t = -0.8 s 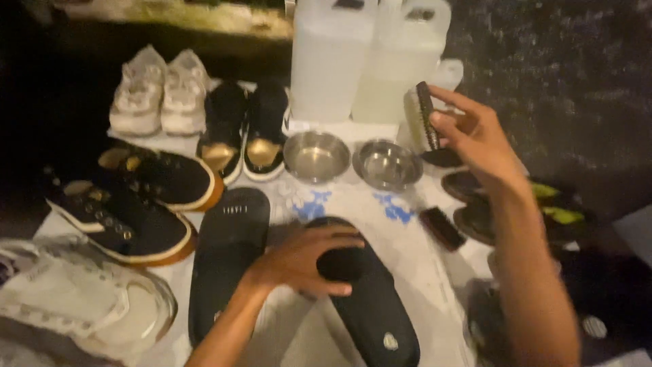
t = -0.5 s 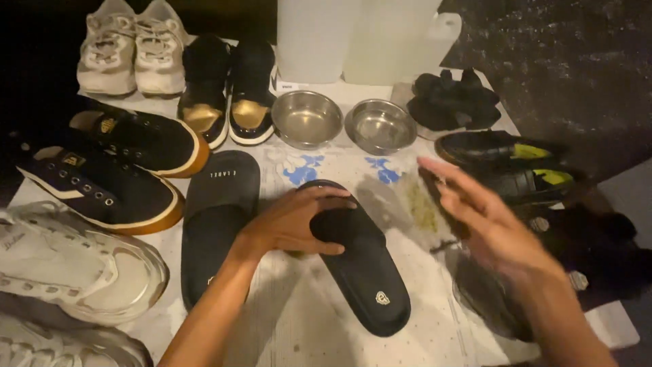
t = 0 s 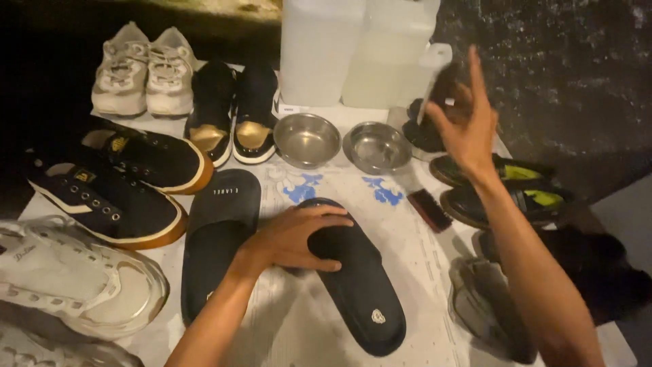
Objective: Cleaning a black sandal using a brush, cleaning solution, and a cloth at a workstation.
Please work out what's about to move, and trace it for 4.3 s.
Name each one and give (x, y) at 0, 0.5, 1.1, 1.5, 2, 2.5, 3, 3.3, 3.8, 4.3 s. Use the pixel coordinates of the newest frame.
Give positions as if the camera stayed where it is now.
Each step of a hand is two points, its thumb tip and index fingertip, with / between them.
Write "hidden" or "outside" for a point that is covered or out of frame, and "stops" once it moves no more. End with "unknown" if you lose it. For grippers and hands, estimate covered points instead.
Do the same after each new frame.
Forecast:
black scrub brush with pale bristles: (444, 97) (401, 120) (418, 133) (383, 292) (360, 295) (361, 294) (354, 297) (358, 292) (353, 300) (366, 308)
black slide sandal: (354, 273) (356, 267) (349, 267) (340, 266) stops
left hand: (341, 270)/(354, 225) (342, 270)/(351, 226) (338, 265)/(352, 220) (326, 257)/(344, 220) (339, 259)/(358, 228) (337, 251)/(350, 226) (336, 254)/(348, 229) stops
right hand: (423, 108)/(475, 49) (396, 124)/(389, 110) (415, 131)/(419, 103) (382, 301)/(364, 267) (373, 334)/(347, 265) (364, 325)/(344, 278) (358, 333)/(334, 282) (354, 324)/(338, 274) (346, 339)/(333, 284) (363, 349)/(341, 295)

